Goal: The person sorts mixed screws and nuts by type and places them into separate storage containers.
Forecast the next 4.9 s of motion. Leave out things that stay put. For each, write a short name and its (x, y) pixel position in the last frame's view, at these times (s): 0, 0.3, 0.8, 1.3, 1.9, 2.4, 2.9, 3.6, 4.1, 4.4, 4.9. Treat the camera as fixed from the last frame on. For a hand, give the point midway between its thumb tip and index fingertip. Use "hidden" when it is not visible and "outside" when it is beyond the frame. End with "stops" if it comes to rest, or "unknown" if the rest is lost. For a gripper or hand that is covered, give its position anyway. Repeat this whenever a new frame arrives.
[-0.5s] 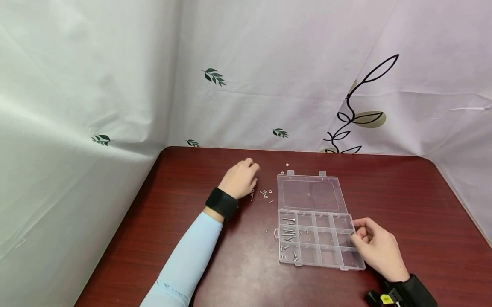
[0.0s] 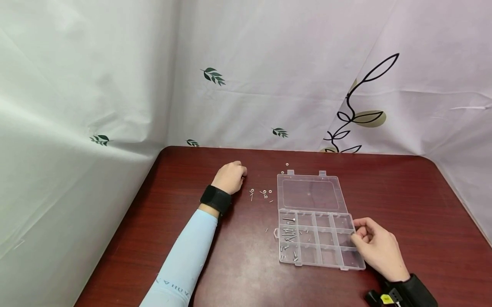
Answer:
left hand: (245, 177) (243, 179) (243, 180) (260, 186) (309, 238) (317, 254) (327, 249) (266, 185) (257, 183) (256, 183) (273, 190)

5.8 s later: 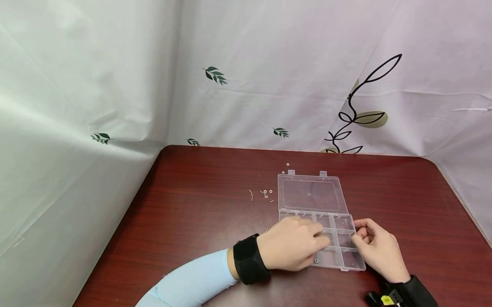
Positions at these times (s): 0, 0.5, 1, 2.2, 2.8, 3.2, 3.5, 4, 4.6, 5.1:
left hand: (318, 250) (326, 260) (313, 221) (274, 192) (273, 193) (289, 203) (305, 224) (315, 245) (317, 250) (324, 258)

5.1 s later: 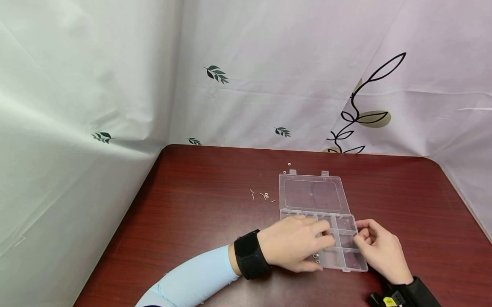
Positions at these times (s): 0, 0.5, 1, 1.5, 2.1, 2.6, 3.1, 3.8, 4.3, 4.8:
left hand: (326, 259) (304, 220) (276, 193) (269, 195) (268, 194) (267, 194) (276, 194) (311, 244) (332, 262) (296, 208)

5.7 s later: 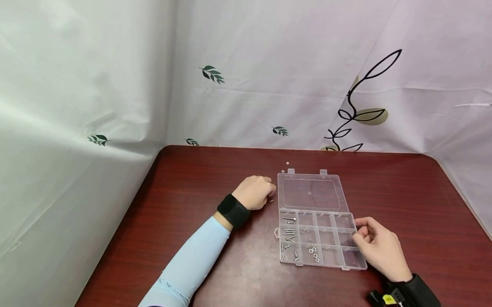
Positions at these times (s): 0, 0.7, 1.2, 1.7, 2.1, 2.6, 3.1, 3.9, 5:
left hand: (268, 197) (273, 199) (303, 234) (317, 257) (324, 260) (315, 223) (285, 172) (276, 172) (306, 231)

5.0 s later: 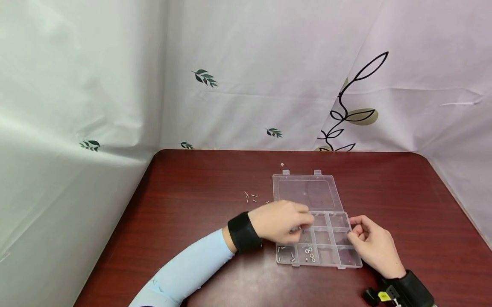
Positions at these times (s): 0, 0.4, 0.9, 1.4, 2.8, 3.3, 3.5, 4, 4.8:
left hand: (301, 231) (312, 253) (313, 253) (324, 250) (289, 165) (284, 165) (281, 165) (289, 183) (306, 253)

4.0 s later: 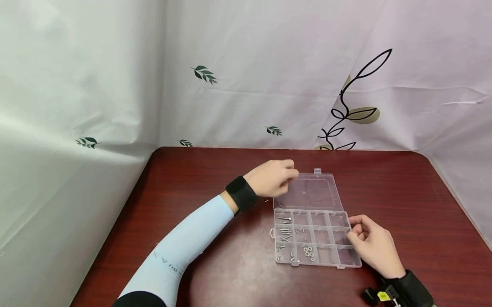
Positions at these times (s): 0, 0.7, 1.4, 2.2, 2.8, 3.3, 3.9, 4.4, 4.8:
left hand: (289, 182) (306, 253) (319, 258) (263, 191) (255, 193) (255, 189) (290, 207) (326, 222) (325, 226)

